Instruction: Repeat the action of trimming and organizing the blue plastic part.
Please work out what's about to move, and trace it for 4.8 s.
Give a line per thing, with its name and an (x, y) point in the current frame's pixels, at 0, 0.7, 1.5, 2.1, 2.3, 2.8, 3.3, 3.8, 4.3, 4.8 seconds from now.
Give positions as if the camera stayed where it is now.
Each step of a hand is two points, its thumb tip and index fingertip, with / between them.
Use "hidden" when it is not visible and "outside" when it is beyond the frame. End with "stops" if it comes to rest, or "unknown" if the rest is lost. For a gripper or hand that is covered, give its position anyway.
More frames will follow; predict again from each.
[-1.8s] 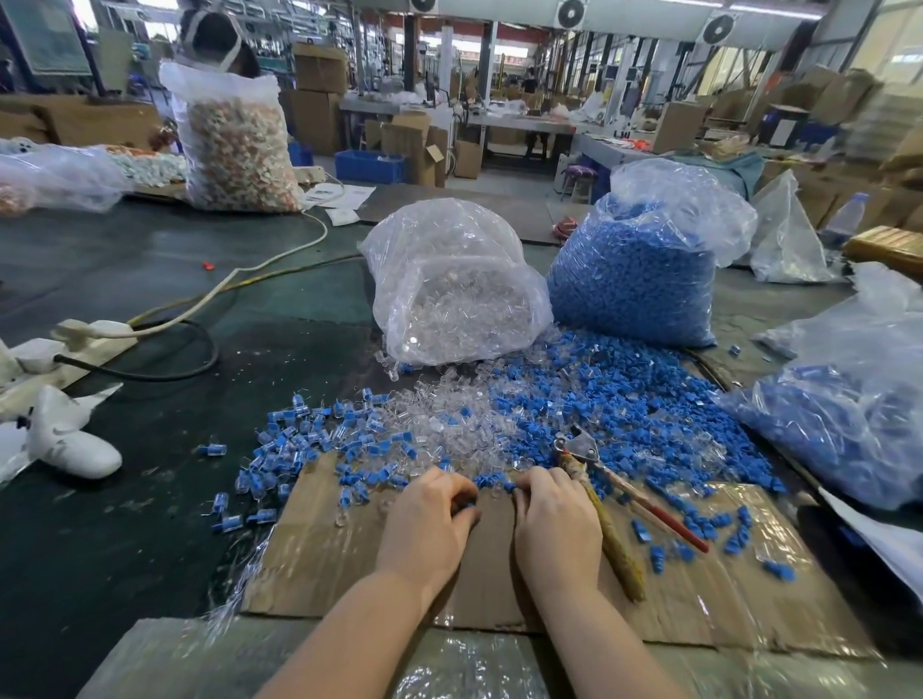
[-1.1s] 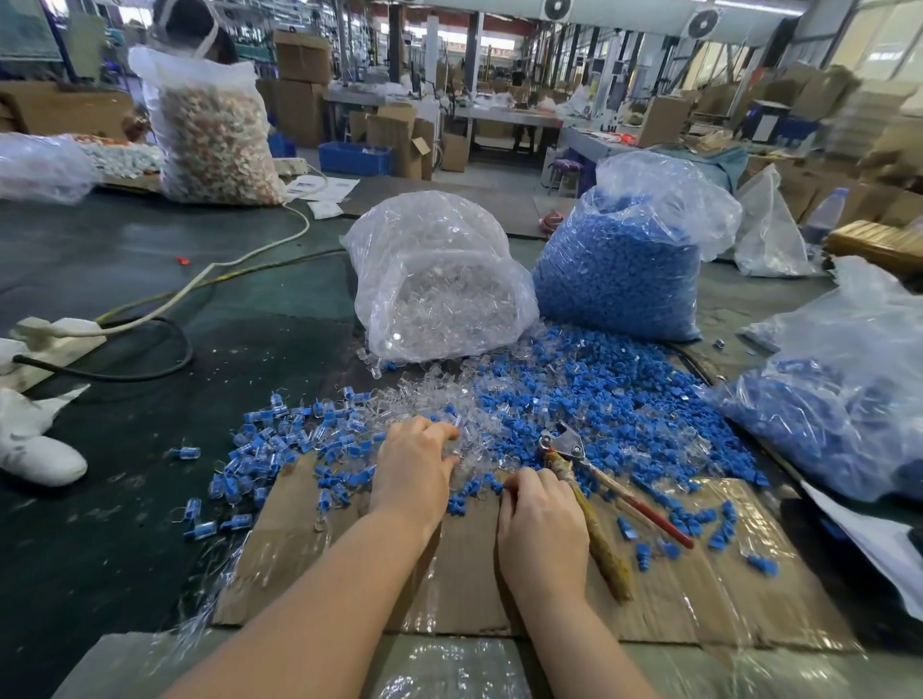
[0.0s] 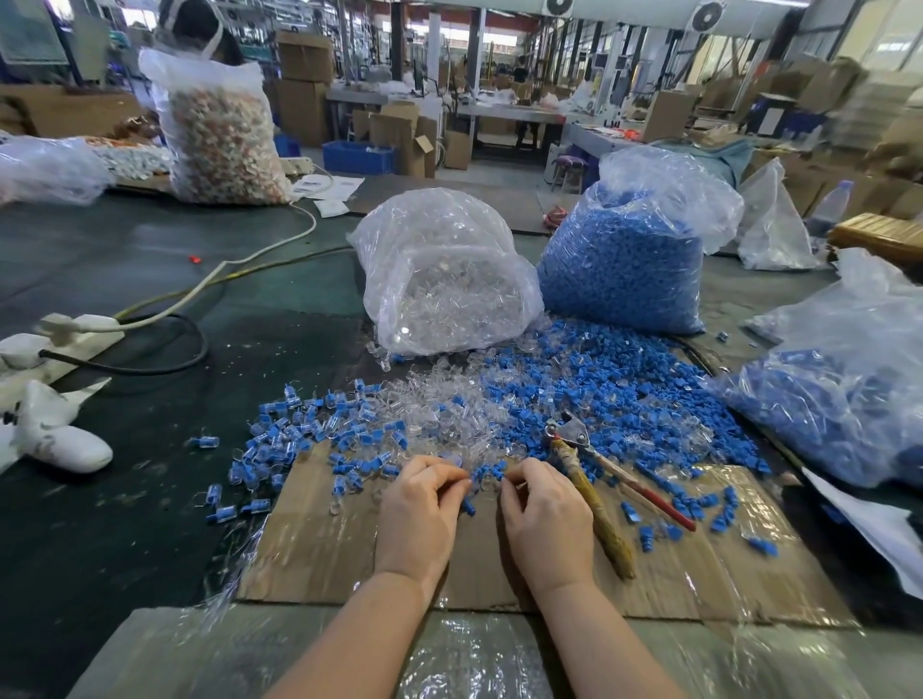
pliers with red and yellow-taped handles: (603, 480) (603, 480) (603, 480) (603, 480) (603, 480) (603, 480) (599, 474) (529, 480) (508, 488) (510, 488)
small blue plastic part: hidden hidden (473, 487) (471, 485) (471, 487) (473, 478) (469, 450) (465, 422) (448, 422) (451, 428)
left hand: (467, 477)/(467, 464) (456, 481)/(467, 463) (463, 486)/(479, 466) (459, 483)/(476, 469) (460, 482)/(475, 469) (465, 485)/(473, 471) (461, 470)/(467, 456) (456, 432)/(459, 417) (437, 429)/(440, 414) (444, 435)/(446, 421)
right hand: (501, 488)/(508, 492) (482, 498)/(491, 506) (476, 495)/(484, 501) (473, 500)/(471, 482) (472, 498)/(469, 483) (483, 497)/(481, 476) (571, 478)/(624, 444) (511, 464)/(531, 498) (504, 518)/(499, 505) (517, 505)/(509, 509)

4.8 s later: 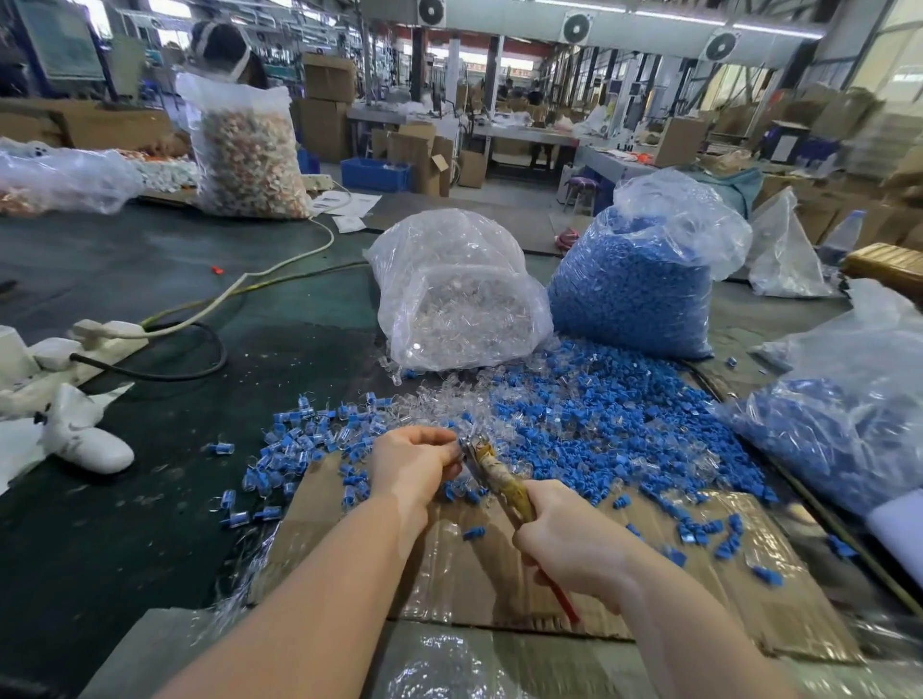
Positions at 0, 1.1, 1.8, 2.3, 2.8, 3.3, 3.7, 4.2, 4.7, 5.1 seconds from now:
pliers with red and yellow-taped handles: (516, 506) (599, 496) (608, 494) stops
left hand: (453, 451)/(455, 437) (297, 452)/(302, 430) (478, 502)/(481, 488) (479, 482)/(477, 446) (470, 484)/(473, 453) (465, 483)/(472, 455) (464, 484)/(470, 462) (478, 495)/(478, 467) (484, 497)/(482, 483) (479, 489)/(478, 437)
right hand: (522, 523)/(514, 526) (565, 488)/(612, 455) (530, 488)/(515, 471) (514, 498)/(504, 481) (521, 517)/(510, 499) (517, 493)/(512, 490) (516, 513)/(513, 505) (517, 500)/(512, 496) stops

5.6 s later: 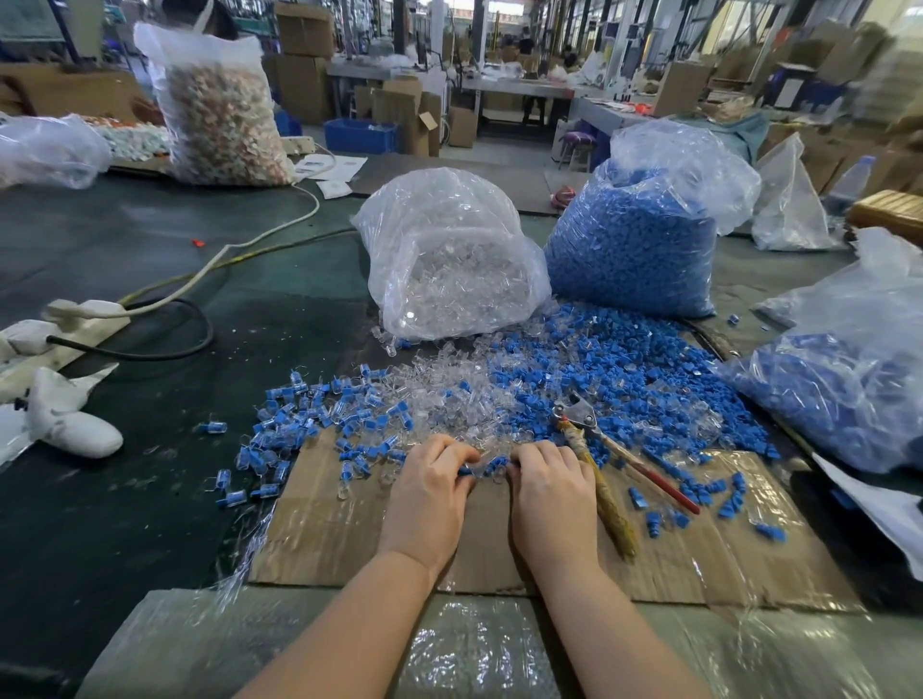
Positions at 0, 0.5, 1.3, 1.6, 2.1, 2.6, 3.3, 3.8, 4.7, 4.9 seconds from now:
left hand: (476, 469)/(481, 447) (501, 475)/(506, 440) (446, 449)/(446, 448) (477, 463)/(482, 445) (470, 470)/(477, 450) (479, 480)/(485, 449) (485, 461)/(485, 460) (484, 469)/(485, 471) (471, 464)/(473, 463) (471, 465)/(473, 465)
right hand: (519, 474)/(516, 472) (517, 480)/(519, 477) (513, 474)/(515, 470) (507, 471)/(512, 469) (516, 482)/(506, 454) (509, 479)/(509, 469) (505, 458)/(512, 468) (496, 463)/(507, 477) (510, 492)/(506, 469) (514, 496)/(509, 479)

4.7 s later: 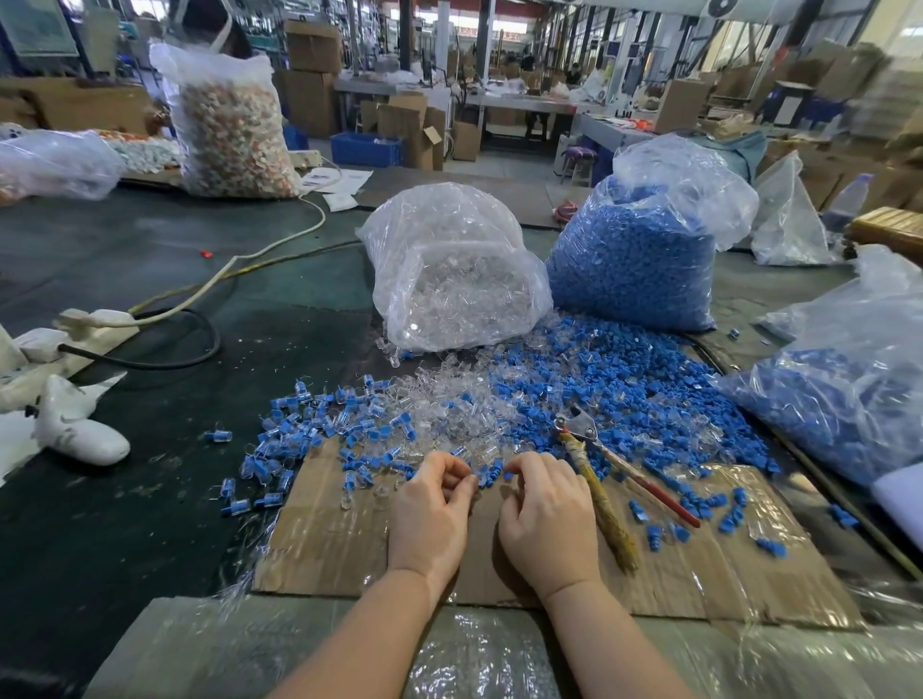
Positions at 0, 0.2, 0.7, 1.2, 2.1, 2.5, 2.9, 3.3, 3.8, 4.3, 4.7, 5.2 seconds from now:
pliers with red and yellow-taped handles: (611, 471) (611, 471) (611, 471) (611, 471) (611, 471) (611, 471) (611, 471) (611, 471) (611, 471) (601, 471) (572, 462) (520, 482)
small blue plastic part: hidden hidden (476, 510) (489, 478) hidden hidden hidden hidden (489, 482) (477, 463) (468, 449) (458, 426)
left hand: (473, 475)/(475, 474) (473, 476)/(475, 476) (473, 476)/(477, 477) (471, 475)/(473, 476) (481, 481)/(481, 485) (478, 479)/(480, 482) (480, 482)/(483, 484) (483, 482)/(484, 482) (482, 483)/(485, 481) (469, 466)/(477, 455) (462, 451)/(461, 442) (449, 428)/(451, 421)
right hand: (511, 504)/(508, 480) (515, 507)/(510, 491) (505, 496)/(500, 490) (493, 487)/(495, 482) (505, 484)/(502, 471) (507, 483)/(501, 469) (503, 488)/(499, 476) (492, 487)/(497, 485) (488, 491)/(499, 481) (576, 476)/(627, 440) (549, 447)/(563, 445) (511, 495)/(516, 503)

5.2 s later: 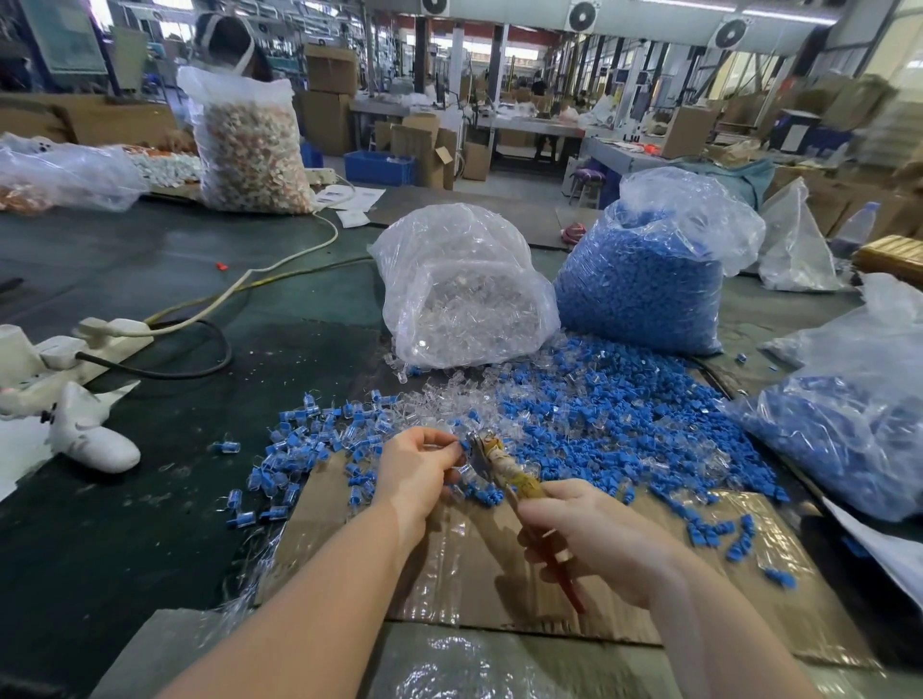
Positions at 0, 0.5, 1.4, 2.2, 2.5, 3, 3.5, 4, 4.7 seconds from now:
pliers with red and yellow-taped handles: (526, 503) (524, 511) (531, 508) (590, 497) (603, 494) (607, 497) (616, 494) stops
left hand: (455, 446)/(458, 439) (455, 447)/(460, 443) (461, 452)/(466, 446) (361, 423)/(371, 420) (341, 441)/(347, 426) (474, 480)/(473, 460) (488, 478)/(483, 463) (505, 467)/(498, 448) (500, 467)/(498, 448)
right hand: (517, 516)/(521, 524) (536, 554)/(513, 534) (533, 553)/(500, 527) (573, 502)/(598, 445) (578, 498)/(609, 453) (575, 496)/(607, 453) (510, 478)/(517, 474) (517, 487)/(521, 492) (518, 499)/(523, 504)

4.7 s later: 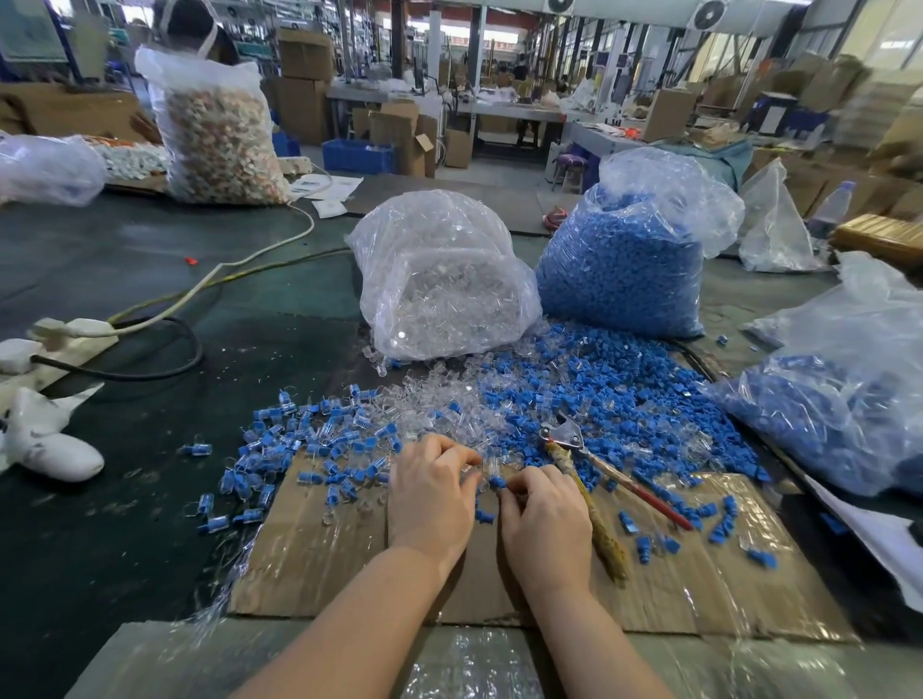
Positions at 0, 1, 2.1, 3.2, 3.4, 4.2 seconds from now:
small blue plastic part: (496, 483) (498, 483) (495, 481) (476, 487) stops
left hand: (481, 459)/(480, 440) (491, 452)/(499, 441) (464, 482)/(477, 477) (463, 487)/(470, 477) (473, 491)/(481, 485) (465, 486)/(476, 477)
right hand: (501, 490)/(506, 495) (501, 495)/(508, 499) (493, 492)/(503, 500) (485, 498)/(483, 490) (484, 503)/(486, 497) (480, 506)/(472, 483)

